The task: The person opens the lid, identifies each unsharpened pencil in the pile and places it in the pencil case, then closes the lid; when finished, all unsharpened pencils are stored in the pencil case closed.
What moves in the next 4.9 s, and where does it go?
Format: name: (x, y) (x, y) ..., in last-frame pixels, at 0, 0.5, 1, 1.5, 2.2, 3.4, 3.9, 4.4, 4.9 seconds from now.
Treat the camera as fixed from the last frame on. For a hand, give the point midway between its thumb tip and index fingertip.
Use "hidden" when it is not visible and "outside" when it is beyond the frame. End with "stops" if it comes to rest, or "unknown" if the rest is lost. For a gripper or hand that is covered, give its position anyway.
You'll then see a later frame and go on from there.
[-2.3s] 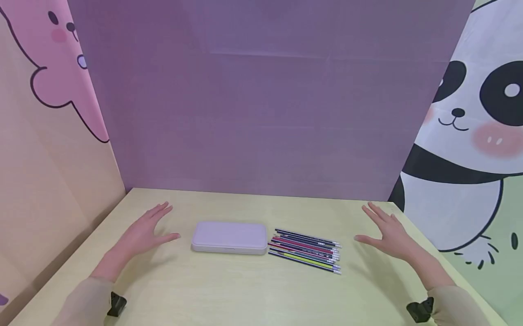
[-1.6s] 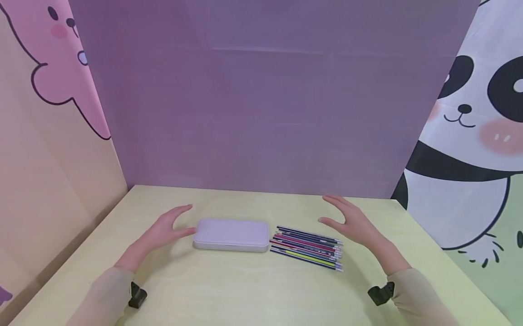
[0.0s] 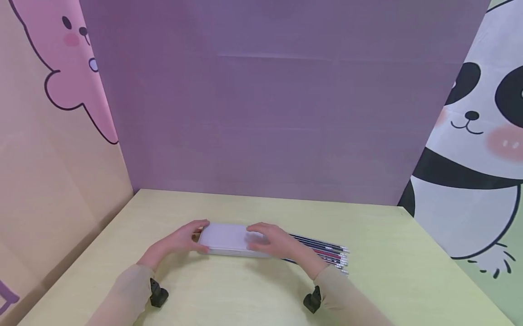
right hand: (258, 235) (253, 243) (252, 236) (249, 233) (250, 232) (274, 212) (279, 220) (278, 225) (277, 228)

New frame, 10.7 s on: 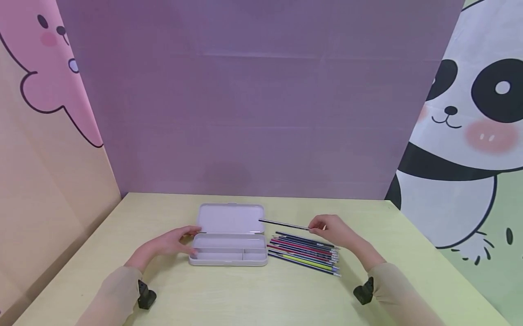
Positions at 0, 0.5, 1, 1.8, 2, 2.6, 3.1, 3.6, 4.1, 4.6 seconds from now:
black unsharpened pencil: (291, 225) (272, 231) (252, 233) (236, 235) (232, 237) stops
right hand: (318, 228) (300, 230) (280, 231) (263, 233) (260, 236) (259, 240) (262, 235) (264, 232) (278, 228) (303, 231)

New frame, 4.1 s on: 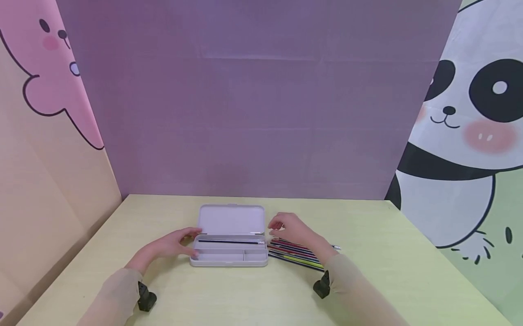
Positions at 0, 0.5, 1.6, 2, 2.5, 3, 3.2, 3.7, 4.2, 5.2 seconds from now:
dark blue unsharpened pencil: hidden (307, 240) (307, 240) (308, 241) (306, 234) (297, 229) (291, 229) (274, 229) (255, 235) (233, 241)
right hand: (279, 228) (303, 231) (333, 242) (334, 242) (333, 237) (323, 232) (318, 231) (301, 231) (284, 233) (263, 238)

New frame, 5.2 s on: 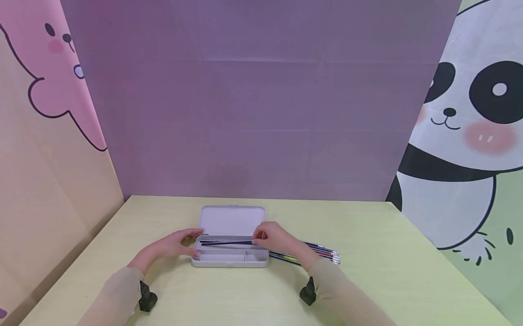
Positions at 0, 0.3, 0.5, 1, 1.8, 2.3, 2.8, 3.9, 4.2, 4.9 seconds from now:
right hand: (264, 239) (261, 240) (261, 240) (261, 241) (264, 233) (274, 229) (289, 229) (318, 242) (321, 245) (328, 249)

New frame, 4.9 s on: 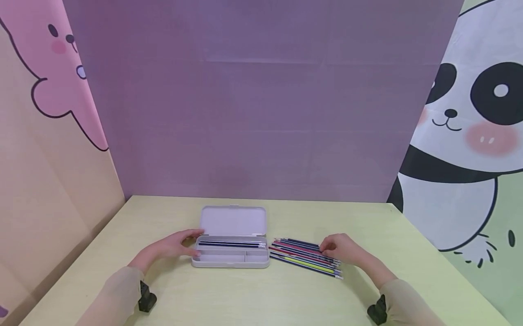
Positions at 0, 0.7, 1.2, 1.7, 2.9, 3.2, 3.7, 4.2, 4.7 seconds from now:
red unsharpened pencil: (306, 254) (306, 253) (307, 245) (301, 239) (258, 239) (249, 240) (237, 245) (233, 246) (231, 246)
right hand: (329, 250) (331, 252) (331, 246) (325, 240) (285, 237) (277, 238) (265, 241) (259, 242) (256, 243)

